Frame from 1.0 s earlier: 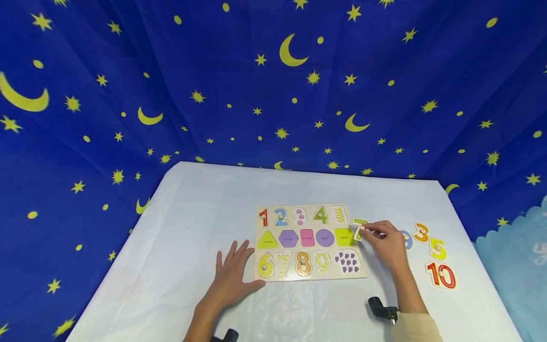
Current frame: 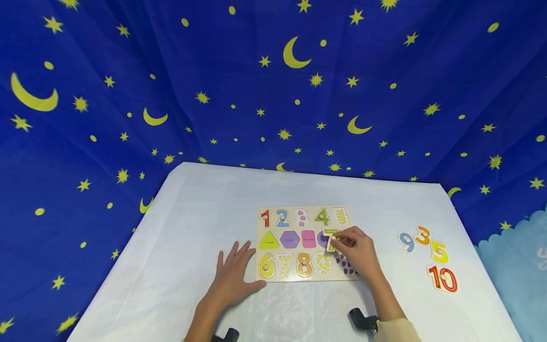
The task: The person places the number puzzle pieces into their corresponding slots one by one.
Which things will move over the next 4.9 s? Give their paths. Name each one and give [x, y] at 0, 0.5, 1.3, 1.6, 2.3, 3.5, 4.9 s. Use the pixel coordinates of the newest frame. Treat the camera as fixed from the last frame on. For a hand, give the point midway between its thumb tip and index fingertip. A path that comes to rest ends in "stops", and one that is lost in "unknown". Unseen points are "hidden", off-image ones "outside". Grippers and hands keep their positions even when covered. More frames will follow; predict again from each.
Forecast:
green number 7 puzzle piece: [331, 239] [316, 244] [299, 251] [294, 256] [285, 264] stops
right hand: [331, 239] [317, 244] [299, 252] [294, 257] [285, 264] [296, 258] [333, 246]

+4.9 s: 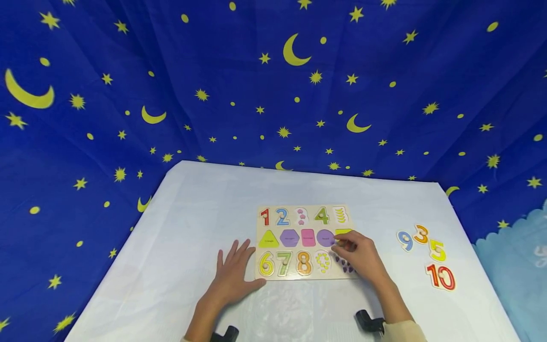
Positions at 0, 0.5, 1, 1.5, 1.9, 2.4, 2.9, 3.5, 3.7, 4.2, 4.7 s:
blue number 9 puzzle piece: [405, 240] [405, 240] [405, 240] [405, 240] [405, 240] [405, 239] [404, 239] [400, 239] [396, 241] [381, 240] [363, 246]
right hand: [332, 245] [349, 241] [367, 241] [390, 244] [404, 242] [407, 238] [406, 239] [402, 238] [397, 239] [381, 238] [364, 244]

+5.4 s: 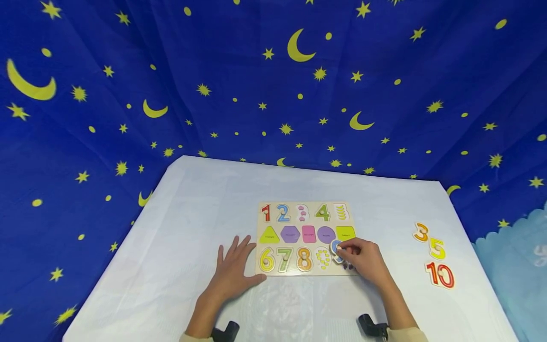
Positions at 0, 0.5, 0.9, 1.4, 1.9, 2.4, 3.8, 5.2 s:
blue number 9 puzzle piece: [337, 251] [323, 258] stops
red number 10 puzzle piece: [440, 275] [440, 275] [440, 275] [440, 275] [440, 275] [440, 275] [442, 272] [417, 267]
right hand: [337, 251] [322, 258] [321, 258] [337, 250] [364, 251] [385, 256] [440, 270] [414, 264]

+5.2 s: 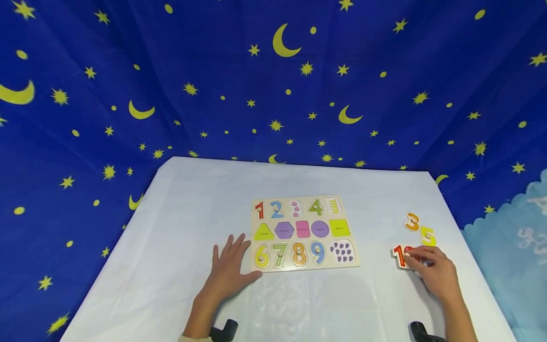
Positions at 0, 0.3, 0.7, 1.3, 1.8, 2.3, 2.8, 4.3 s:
red number 10 puzzle piece: [407, 256] [400, 256] [390, 256] [373, 252] [357, 250] [345, 251] stops
right hand: [406, 254] [399, 254] [387, 253] [371, 250] [354, 249] [343, 250] [339, 251] [410, 239]

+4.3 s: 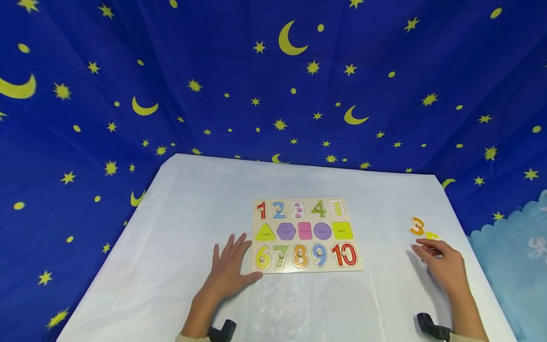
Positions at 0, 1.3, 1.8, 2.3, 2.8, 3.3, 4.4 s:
yellow number 5 puzzle piece: [432, 238] [434, 241] [432, 241] [429, 240] [414, 231] [402, 225] [371, 217]
right hand: [415, 244] [434, 242] [435, 243] [430, 240] [416, 231] [403, 224] [372, 216]

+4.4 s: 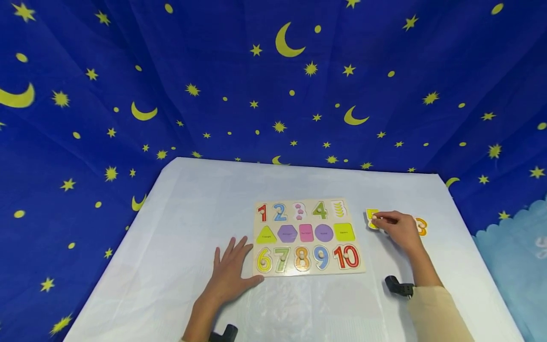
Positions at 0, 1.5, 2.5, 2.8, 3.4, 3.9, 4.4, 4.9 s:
yellow number 5 puzzle piece: [373, 219] [339, 209] stops
right hand: [374, 217] [338, 209] [362, 209] [377, 212] [411, 220] [423, 225] stops

